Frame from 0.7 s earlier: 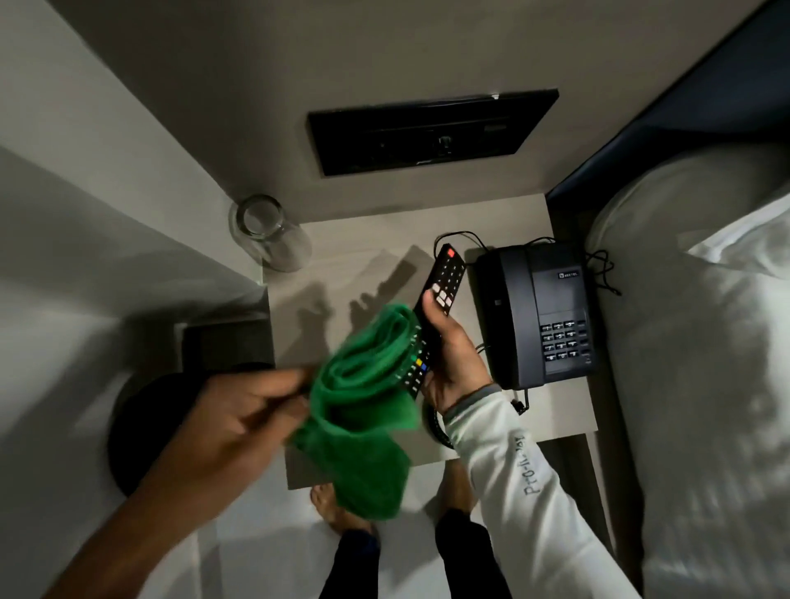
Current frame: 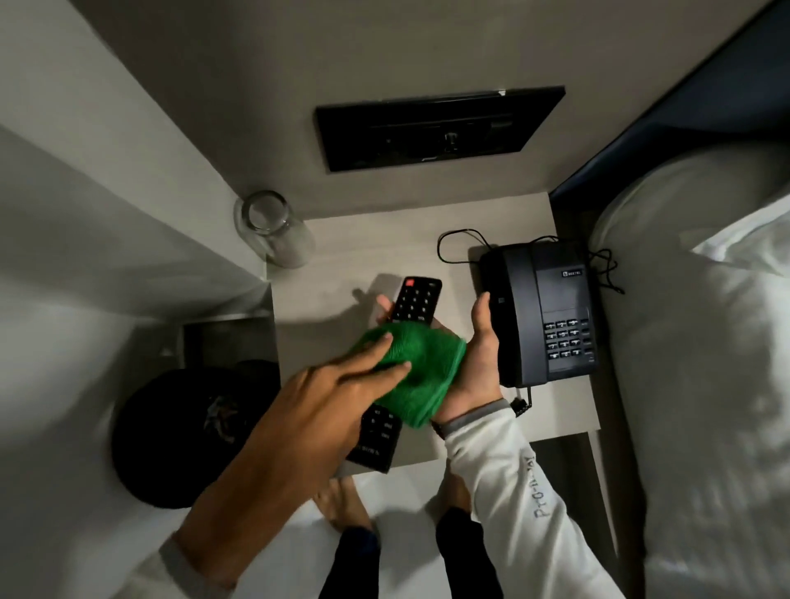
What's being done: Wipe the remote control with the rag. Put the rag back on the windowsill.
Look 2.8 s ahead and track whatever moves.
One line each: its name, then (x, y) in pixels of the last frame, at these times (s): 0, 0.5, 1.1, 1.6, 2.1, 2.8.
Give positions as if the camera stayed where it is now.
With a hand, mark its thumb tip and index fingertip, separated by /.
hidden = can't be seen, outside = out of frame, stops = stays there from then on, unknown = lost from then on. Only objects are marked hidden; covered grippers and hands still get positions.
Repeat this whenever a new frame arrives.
black remote control: (395, 373) (391, 282) (403, 294) (398, 313) (394, 306) (394, 306)
green rag: (417, 368) (303, 430) (293, 406) (302, 415) (313, 405) hidden
left hand: (342, 423)/(408, 369) (279, 406)/(291, 376) (291, 390)/(292, 361) (299, 401)/(302, 366) (325, 389)/(300, 349) unknown
right hand: (469, 286)/(391, 303) (435, 247)/(425, 260) (448, 287)/(446, 287) (399, 265)/(407, 262) (359, 276)/(354, 304) unknown

